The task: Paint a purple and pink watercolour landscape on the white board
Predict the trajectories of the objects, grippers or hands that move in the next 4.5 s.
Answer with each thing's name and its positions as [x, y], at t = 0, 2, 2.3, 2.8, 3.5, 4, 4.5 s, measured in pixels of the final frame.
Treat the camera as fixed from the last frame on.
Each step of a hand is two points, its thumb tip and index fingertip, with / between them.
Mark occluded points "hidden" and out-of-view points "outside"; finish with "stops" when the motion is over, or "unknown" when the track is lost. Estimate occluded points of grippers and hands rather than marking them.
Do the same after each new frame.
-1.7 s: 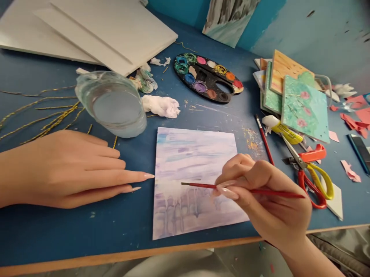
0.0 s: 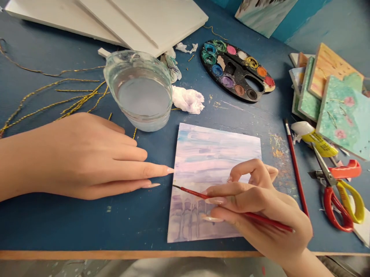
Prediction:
thin red paintbrush: [234, 208] hidden [248, 201] [239, 199] [250, 202] [257, 203] [263, 205]

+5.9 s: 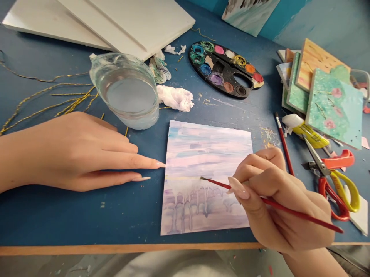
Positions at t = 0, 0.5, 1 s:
thin red paintbrush: [267, 202] [281, 207] [303, 195]
right hand: [233, 180]/[257, 211] [234, 184]/[265, 210] [284, 183]/[280, 198]

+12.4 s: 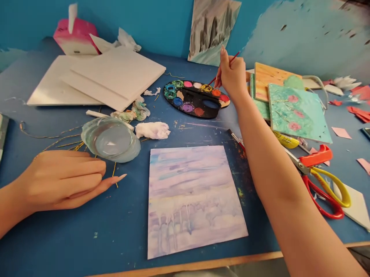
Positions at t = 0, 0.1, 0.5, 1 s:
thin red paintbrush: [224, 69] [220, 72] [225, 69] [230, 54]
right hand: [218, 46]/[217, 76] [216, 46]/[217, 77] [225, 48]/[218, 76] outside/[238, 56]

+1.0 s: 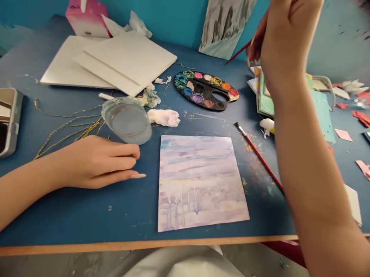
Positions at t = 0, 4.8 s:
thin red paintbrush: [252, 42] [286, 127]
right hand: outside/[259, 45] [277, 126]/[272, 132]

